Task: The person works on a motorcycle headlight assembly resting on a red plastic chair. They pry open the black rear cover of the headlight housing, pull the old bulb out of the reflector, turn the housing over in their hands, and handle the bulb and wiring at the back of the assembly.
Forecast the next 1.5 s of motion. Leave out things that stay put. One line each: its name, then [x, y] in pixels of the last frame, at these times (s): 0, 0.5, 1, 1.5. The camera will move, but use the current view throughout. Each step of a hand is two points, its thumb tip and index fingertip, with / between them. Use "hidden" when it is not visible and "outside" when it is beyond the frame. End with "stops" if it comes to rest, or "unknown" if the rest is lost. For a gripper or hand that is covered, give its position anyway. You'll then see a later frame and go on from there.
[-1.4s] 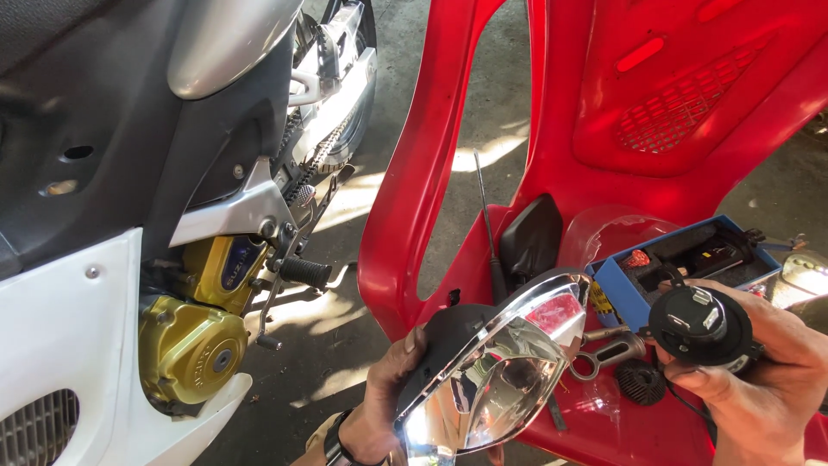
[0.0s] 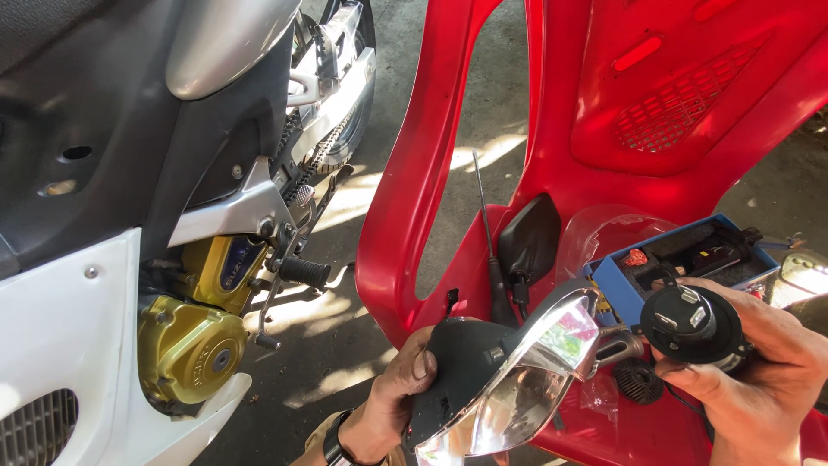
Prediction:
left hand: [423, 357]/[462, 334] [426, 367]/[477, 331] [426, 372]/[494, 344] [434, 387]/[510, 357]

